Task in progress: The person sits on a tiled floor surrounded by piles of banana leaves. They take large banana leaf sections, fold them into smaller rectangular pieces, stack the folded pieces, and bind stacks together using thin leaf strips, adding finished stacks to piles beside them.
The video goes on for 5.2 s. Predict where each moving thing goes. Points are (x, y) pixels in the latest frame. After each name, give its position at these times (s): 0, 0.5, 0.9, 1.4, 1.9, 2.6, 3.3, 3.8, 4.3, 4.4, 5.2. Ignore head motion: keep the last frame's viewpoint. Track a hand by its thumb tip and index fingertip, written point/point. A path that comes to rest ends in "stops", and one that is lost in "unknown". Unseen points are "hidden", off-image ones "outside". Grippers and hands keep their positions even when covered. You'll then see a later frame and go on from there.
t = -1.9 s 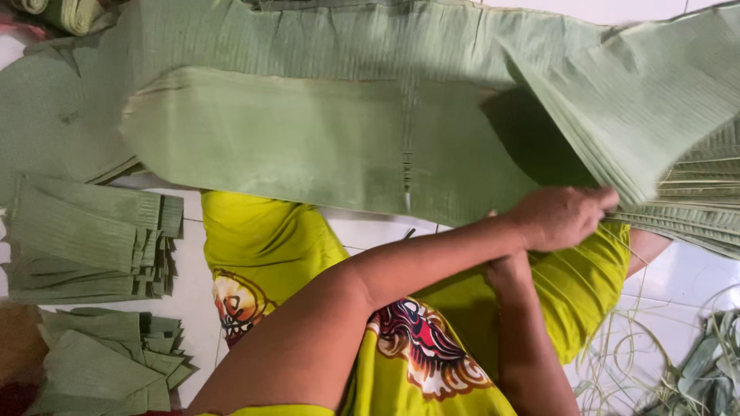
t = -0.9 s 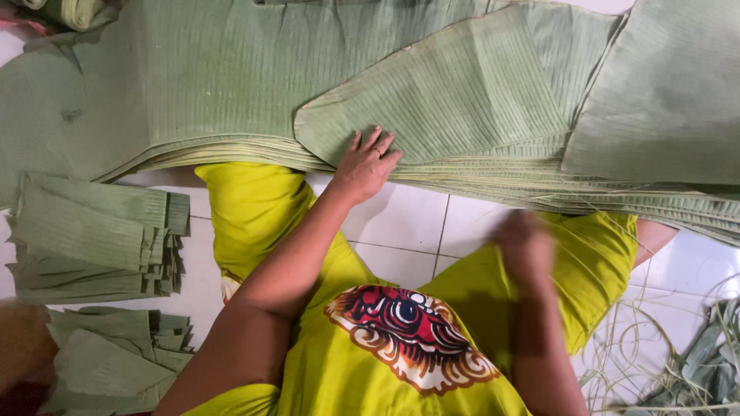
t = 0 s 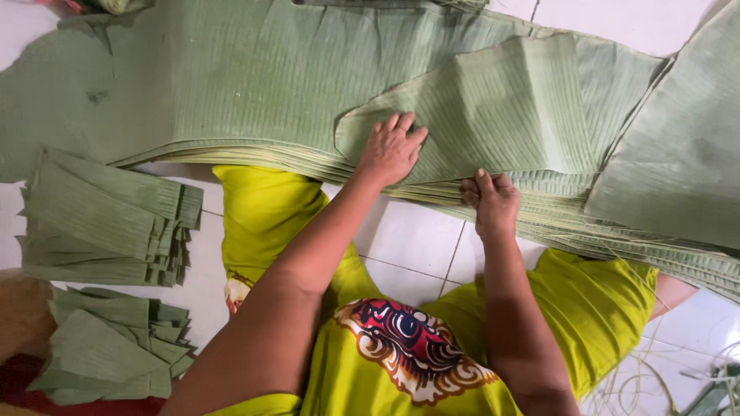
long banana leaf section: (682, 150) (682, 150) (682, 150) (682, 150) (682, 150) (682, 150) (682, 150) (682, 150) (682, 150) (682, 150) (528, 98)
rounded banana leaf tip: (399, 121) (384, 130) (384, 135) (199, 152) (106, 341) stops
torn banana leaf piece: (520, 106) (506, 160) (489, 164) (486, 158) (488, 156) (495, 123) (512, 187) (469, 150) (319, 117) (200, 103) (98, 213)
stack of rectangular leaf pieces: hidden hidden hidden hidden hidden hidden (397, 133) (416, 142) stops
left hand: (416, 147)/(422, 131) (420, 151)/(420, 115) (370, 155)/(342, 122) (140, 186)/(115, 180) (8, 365)/outside (446, 168)/(460, 149) (447, 173)/(448, 136) (460, 166)/(463, 165) (290, 121)/(273, 124) (181, 121)/(144, 129) (316, 155)/(302, 123)
right hand: (482, 170)/(479, 173) (499, 235)/(496, 235) (502, 238)/(494, 243) (500, 233)/(498, 240) (517, 224)/(513, 228) (495, 185)/(484, 189) (541, 246)/(531, 244) (477, 216)/(468, 224) (538, 207)/(529, 214) (551, 213)/(545, 219) (433, 213)/(430, 222)

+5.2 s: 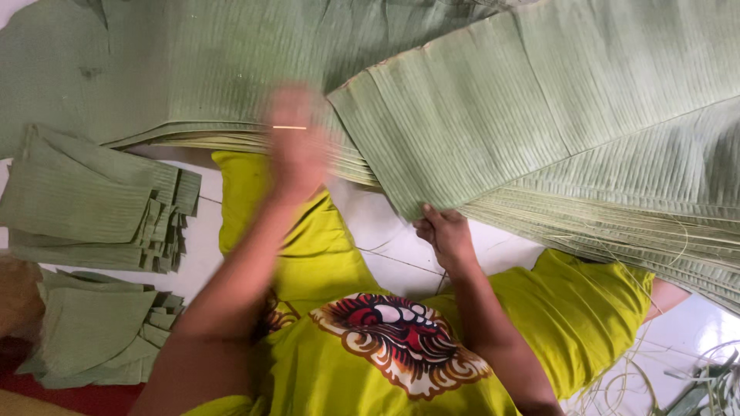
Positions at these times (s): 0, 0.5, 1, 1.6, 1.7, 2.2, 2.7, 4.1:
long banana leaf section: (538, 98) (551, 85) (572, 76) (636, 139) (629, 136) (598, 101) (619, 100) (551, 94)
rectangular banana leaf piece: hidden hidden hidden (407, 127) (406, 126) (441, 146) (255, 107) (75, 212)
left hand: (315, 143)/(303, 110) (446, 164)/(459, 139) (456, 165)/(464, 135) (450, 163)/(452, 122) (451, 166)/(448, 122) (422, 155)/(427, 154) (220, 127)/(181, 119) (459, 170)/(469, 146)
right hand: (430, 207)/(426, 215) (515, 178)/(502, 184) (525, 170)/(521, 171) (644, 270)/(629, 265) (632, 268)/(616, 271) (506, 194)/(500, 201) (571, 208)/(557, 211) (530, 170)/(526, 171)

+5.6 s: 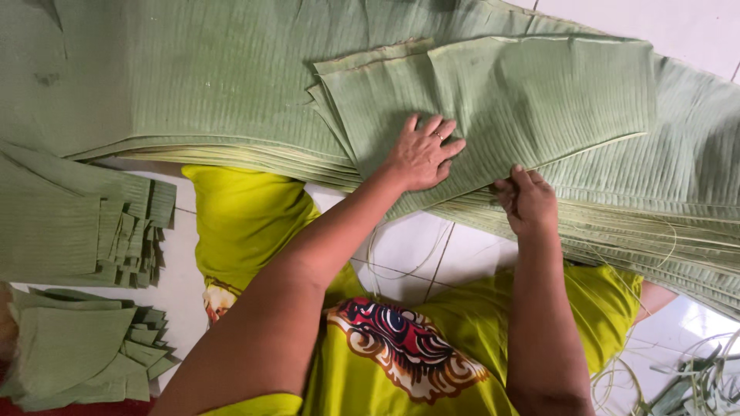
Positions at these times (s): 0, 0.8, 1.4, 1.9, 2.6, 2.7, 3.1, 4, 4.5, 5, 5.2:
long banana leaf section: (491, 110) (569, 188) (452, 124) (517, 124) (460, 179) (438, 167) (429, 161) (415, 144) (43, 235) (27, 385) (47, 369)
stack of rectangular leaf pieces: hidden (386, 114) (376, 74) (391, 121) (380, 101) (380, 101) (380, 101) (380, 101) (398, 130) stops
left hand: (445, 166)/(460, 142) (432, 151)/(440, 121) (449, 167)/(463, 146) (446, 165)/(458, 142) (416, 108)/(426, 92) (409, 97)/(413, 82) (435, 155)/(444, 123) (363, 121)/(361, 113) (7, 255)/outside (8, 321)/(1, 322) outside
right hand: (517, 168)/(511, 174) (569, 265)/(560, 264) (453, 204)/(440, 208) (498, 181)/(492, 182) (482, 250)/(478, 248) (449, 230)/(442, 232) (406, 225)/(399, 237) (686, 354)/(694, 351) (456, 156)/(484, 137) (450, 159)/(481, 142) (452, 166)/(471, 158)

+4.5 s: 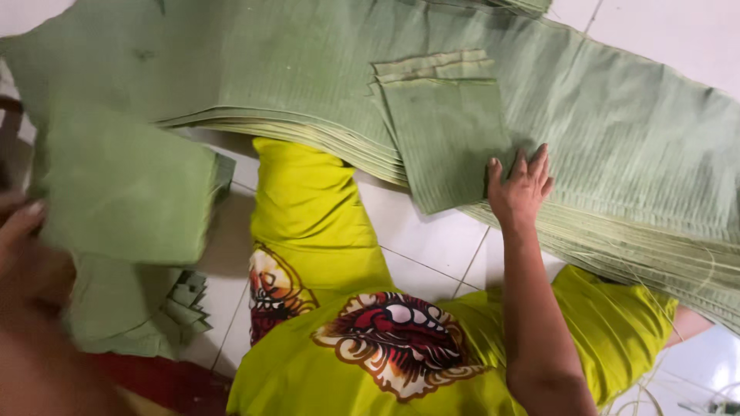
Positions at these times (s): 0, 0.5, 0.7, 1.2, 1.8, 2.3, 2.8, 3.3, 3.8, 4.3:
long banana leaf section: (127, 185) (82, 325) (104, 314) stops
stack of rectangular leaf pieces: (445, 133) (447, 130) (449, 134) (467, 167) (575, 73) outside outside outside outside hidden
large banana leaf: (532, 110) (532, 110) (532, 110) (532, 110) (532, 110) (532, 110) (532, 110) (507, 111) (486, 134) (575, 110)
left hand: (80, 207)/(70, 201) (63, 270)/(56, 272) (58, 264)/(50, 265) (411, 195)/(399, 193) (451, 154)/(448, 135) (443, 181)/(444, 170) (441, 182)/(442, 174) (451, 179)/(454, 171) (425, 184)/(450, 163) (440, 184)/(440, 164)
right hand: (494, 167)/(523, 153) (487, 170)/(518, 156) (488, 177)/(507, 171) (500, 211)/(497, 205) (567, 166)/(570, 158) outside (581, 74)/(573, 73) (517, 177)/(496, 179) (712, 257)/(696, 273) (583, 226)/(568, 218)

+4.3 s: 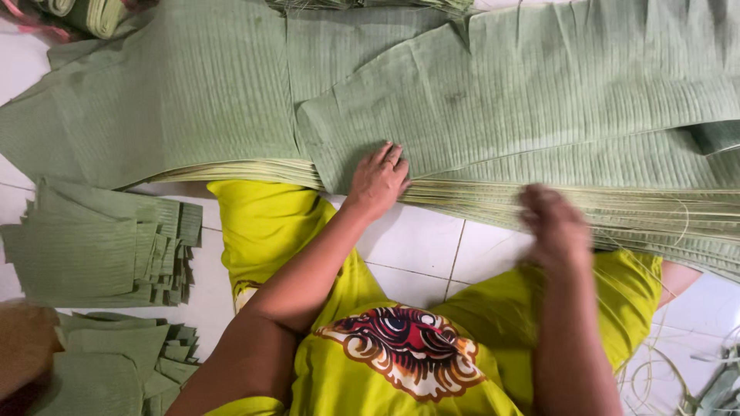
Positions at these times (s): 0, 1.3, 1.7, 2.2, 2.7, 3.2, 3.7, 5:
large banana leaf: (520, 87) (587, 105) (576, 118) (548, 74) (538, 95) (550, 89) (557, 87) (551, 90)
left hand: (408, 183)/(404, 164) (456, 178)/(461, 164) (413, 117)/(417, 92) (341, 94)/(336, 77) (399, 117)/(398, 88) (430, 154)/(442, 129) (428, 146)/(437, 126) (381, 105)/(369, 86)
right hand: (555, 197)/(541, 191) (563, 231)/(558, 231) (473, 249)/(457, 252) (455, 192)/(441, 202) (405, 220)/(398, 234) (536, 282)/(529, 270) (516, 169)/(510, 179) (510, 168)/(507, 171)

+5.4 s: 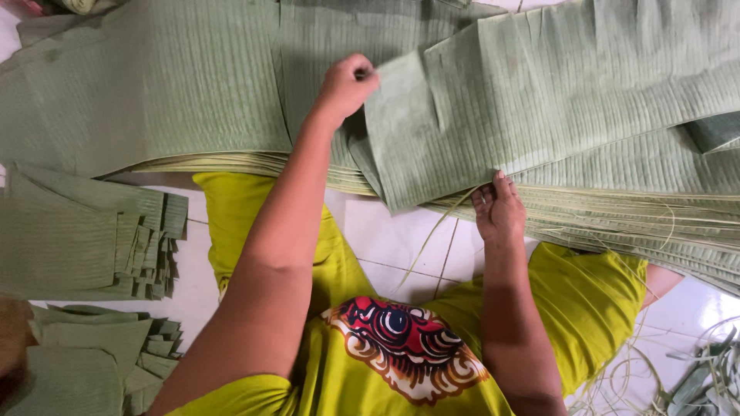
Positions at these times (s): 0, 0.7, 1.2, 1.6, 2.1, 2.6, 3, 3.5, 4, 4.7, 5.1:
large banana leaf: (578, 81) (571, 88) (525, 94) (535, 104) (548, 103) (573, 96) (590, 96) (543, 109) (536, 115) (563, 94) (625, 107)
rectangular banana leaf piece: (416, 133) (96, 176) (60, 242) stops
left hand: (381, 70)/(374, 72) (2, 184)/outside (288, 140)/(260, 107) (430, 146)/(444, 121) (447, 171)/(465, 155) (449, 173)/(465, 157) (455, 170)/(468, 146) (401, 73)/(397, 39) (425, 139)/(438, 112) (445, 171)/(461, 155) (457, 168)/(467, 135)
right hand: (502, 168)/(497, 166) (508, 172)/(506, 177) (421, 204)/(413, 213) (453, 251)/(445, 249) (541, 174)/(529, 171) (519, 169)/(506, 180) (537, 192)/(535, 196) (409, 224)/(405, 239) (465, 282)/(460, 287) (530, 167)/(524, 175) (590, 206)/(602, 194)

